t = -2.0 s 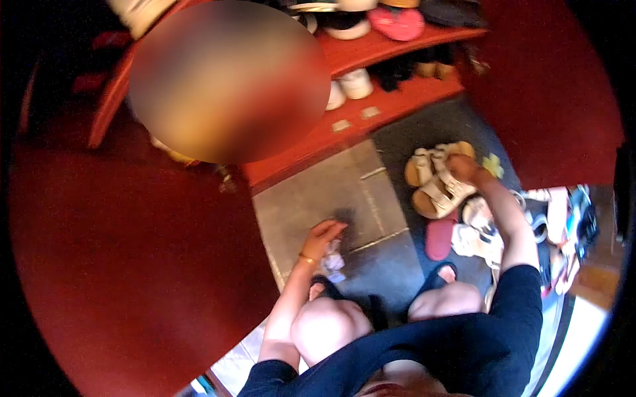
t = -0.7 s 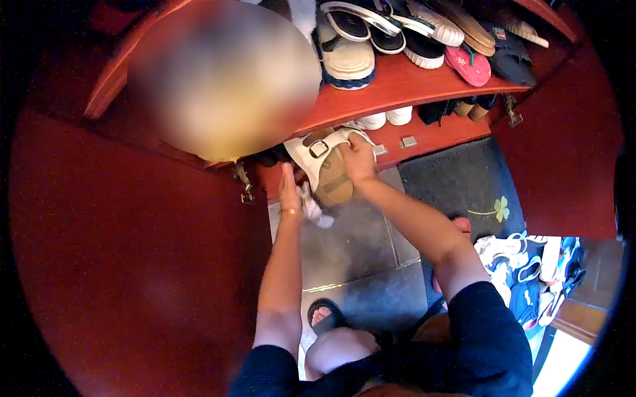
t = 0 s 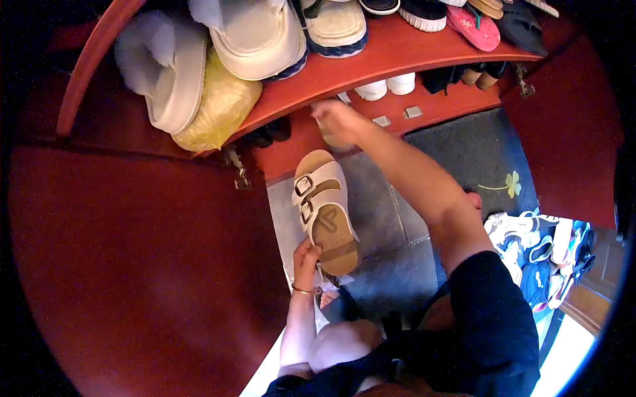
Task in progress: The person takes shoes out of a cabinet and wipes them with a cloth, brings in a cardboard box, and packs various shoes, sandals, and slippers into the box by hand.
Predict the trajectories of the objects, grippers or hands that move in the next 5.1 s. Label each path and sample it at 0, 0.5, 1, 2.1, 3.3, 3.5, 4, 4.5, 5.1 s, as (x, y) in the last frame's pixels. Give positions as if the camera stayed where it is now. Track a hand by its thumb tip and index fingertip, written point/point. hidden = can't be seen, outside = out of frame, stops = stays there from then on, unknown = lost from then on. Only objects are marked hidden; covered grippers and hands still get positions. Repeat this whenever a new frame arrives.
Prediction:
cream two-buckle sandal: (325, 210) (320, 194) (370, 159) (366, 145) (299, 116) stops
cream two-buckle sandal: (337, 124) (324, 113) stops
small pale striped cloth: (330, 288) (333, 259) (377, 233) (393, 232) (335, 174) (333, 203) (438, 239) (509, 241) (512, 250)
dark red slipper: (473, 203) (473, 203) (473, 203) (473, 203) (473, 203) (473, 203) (473, 203) (473, 203) (519, 274)
cream ankle-strap sandal: hidden hidden hidden hidden hidden hidden (528, 233) (527, 230) (510, 248)
left hand: (316, 243)/(323, 232) (325, 224)/(325, 225) (391, 211)/(367, 183) (391, 202)/(367, 164) (318, 146)/(303, 139) (316, 170)/(317, 163) (459, 231)/(461, 223) (456, 241)/(443, 208) (477, 256)/(489, 246)
right hand: (313, 109)/(310, 110) (346, 216)/(346, 170) (370, 206)/(369, 162) (401, 161)/(386, 159) (302, 97)/(317, 98) (338, 135)/(340, 129) (466, 218)/(451, 224) (525, 246)/(529, 241) (519, 262)/(524, 253)

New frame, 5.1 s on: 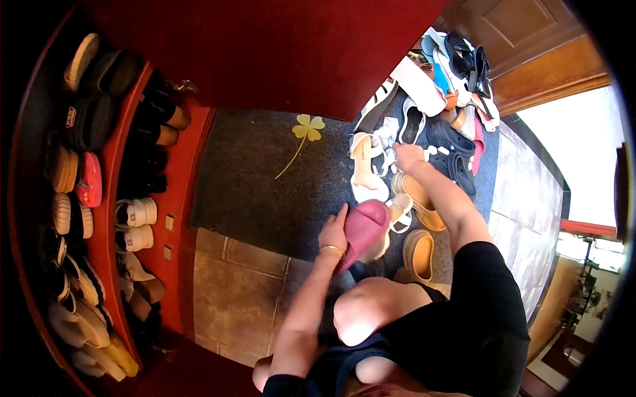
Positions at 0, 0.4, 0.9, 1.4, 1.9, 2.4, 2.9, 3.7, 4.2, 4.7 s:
dark red slipper: (362, 233) (329, 216) (341, 197) stops
red cabinet door: (194, 375) (194, 375) (194, 375) (194, 375) (194, 375) (194, 375) (194, 375) (194, 375) (194, 375) outside
left hand: (338, 226)/(340, 205) (307, 227)/(303, 202) (339, 228)/(318, 203) (246, 241)/(245, 245) (156, 256)/(137, 255) (133, 248)/(122, 247) (293, 321)/(290, 323) outside unknown
right hand: (397, 167)/(394, 151) (384, 122)/(390, 117) (398, 183)/(391, 165) (299, 212)/(302, 194) (180, 230)/(170, 215) (135, 231)/(138, 203) (247, 308)/(236, 288) (442, 372)/(437, 370) unknown

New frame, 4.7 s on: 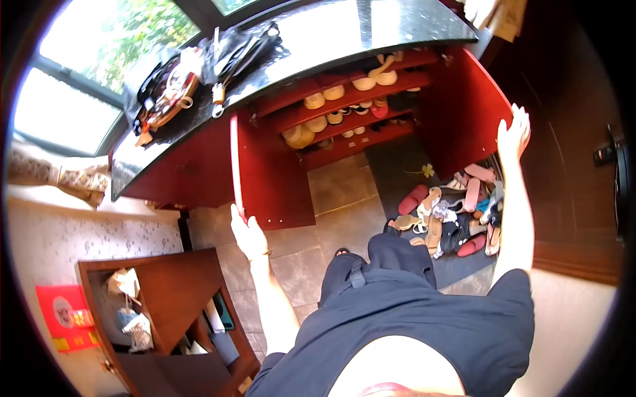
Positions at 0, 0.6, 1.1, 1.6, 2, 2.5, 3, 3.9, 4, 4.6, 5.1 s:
red cabinet door: (268, 179) (268, 180) (251, 156) (250, 139) (270, 123) (292, 103) (319, 112) stops
red cabinet door: (465, 111) (447, 126) (399, 104) (394, 96) (391, 94) (399, 91) (389, 87) stops
left hand: (253, 220)/(232, 206) (281, 217)/(275, 196) (371, 151)/(376, 142) (377, 106)/(373, 82) (362, 87)/(366, 68) (373, 89)/(379, 69) (373, 92)/(385, 73) (427, 181)/(425, 177) (423, 182)/(420, 179) (462, 233)/(451, 232) (457, 287)/(449, 281)
right hand: (504, 122)/(515, 109) (486, 129)/(494, 132) (423, 111)/(439, 110) (382, 95)/(385, 75) (373, 82)/(370, 64) (377, 80)/(376, 70) (412, 275)/(413, 275) (399, 305)/(399, 306) (381, 302)/(380, 306) (375, 343)/(372, 340) (401, 382)/(402, 381)

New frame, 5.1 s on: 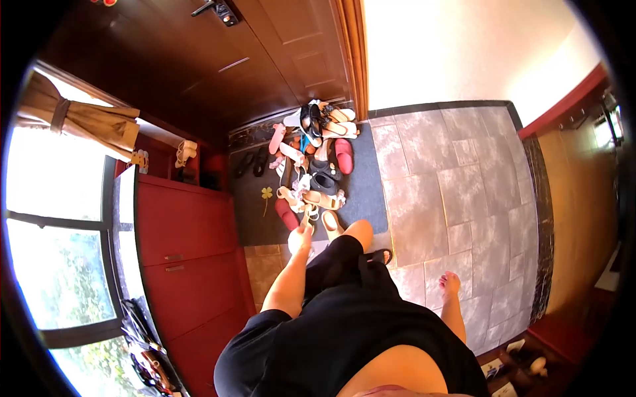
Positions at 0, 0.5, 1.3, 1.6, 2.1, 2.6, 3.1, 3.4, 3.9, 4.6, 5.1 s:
brown entrance door: (174, 65) (174, 65) (174, 65) (174, 65) (158, 44) (167, 43) (168, 42) (170, 41) (208, 41) (193, 57) (193, 51)
open cardboard box: hidden hidden hidden hidden hidden hidden hidden (309, 46) (309, 46) (312, 41) (254, 45)
black suede boots: hidden hidden hidden hidden hidden hidden hidden (330, 60) (330, 60) (330, 60) (269, 61)
left hand: (310, 228)/(307, 233) (298, 223)/(297, 227) (254, 203)/(241, 208) (202, 95)/(198, 85) (206, 9)/(205, 10) (213, 11)/(211, 13) (219, 8)/(218, 10) outside outside outside outside
right hand: (445, 273)/(445, 272) (432, 257)/(436, 256) (327, 87)/(327, 87) (276, 95)/(275, 95) (236, 118)/(239, 112) (234, 124)/(236, 122) (233, 107)/(236, 105) (235, 96)/(237, 97) (290, 65)/(288, 70) (302, 57)/(302, 58) (259, 60)/(257, 61)

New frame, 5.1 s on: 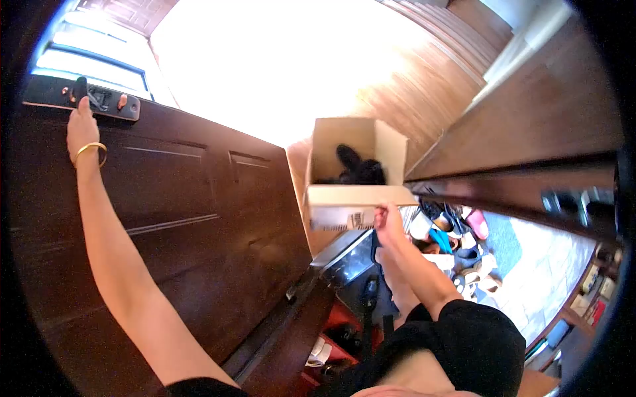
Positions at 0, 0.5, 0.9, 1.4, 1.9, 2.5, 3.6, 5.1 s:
brown entrance door: (179, 233) (211, 217) (223, 231) (246, 228) (204, 186) stops
open cardboard box: (356, 174) (405, 355) (487, 340) (532, 359) (548, 334) (571, 271) (524, 239) (524, 239)
black suede boots: (358, 169) (396, 308) (478, 317) (537, 336) (545, 316) (566, 252) (518, 233) (518, 233)
left hand: (83, 97)/(84, 111) (131, 37)/(122, 53) (128, 30)/(118, 54) outside (510, 388)/(523, 396) (476, 363)/(474, 358) (480, 320)/(481, 309) (477, 295)/(479, 292)
right hand: (386, 200)/(382, 204) (422, 353)/(415, 356) (494, 381)/(490, 382) (546, 383)/(543, 385) (566, 338)/(563, 342) (593, 281)/(590, 284) (504, 327)/(505, 322) (490, 298)/(490, 297)

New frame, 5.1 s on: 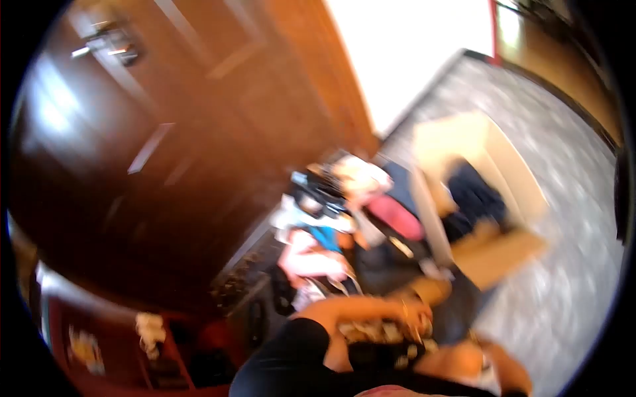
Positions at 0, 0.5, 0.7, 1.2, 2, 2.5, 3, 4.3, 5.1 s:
black suede boots: (472, 201) (472, 201) (472, 201) (472, 201) (472, 201) (472, 201) (472, 201) (459, 195) (443, 193)
pair of glossy black shoes: (316, 191) (316, 191) (316, 191) (316, 191) (399, 222) (489, 229) (486, 212) (510, 226) (510, 226)
left hand: (417, 328)/(425, 323) (408, 257)/(407, 250) (396, 262)/(400, 243) (344, 200)/(317, 191) (375, 226)/(388, 215) (447, 231)/(446, 209) (442, 254)/(442, 224) (439, 253)/(441, 225) (421, 250)/(429, 232)
right hand: (464, 337)/(465, 336) (437, 254)/(447, 238) (464, 252)/(465, 242) (458, 269)/(458, 261) (457, 273)/(459, 263) (458, 270)/(462, 262) (467, 226)/(485, 220) (463, 167)/(456, 188) (424, 221)/(429, 219)

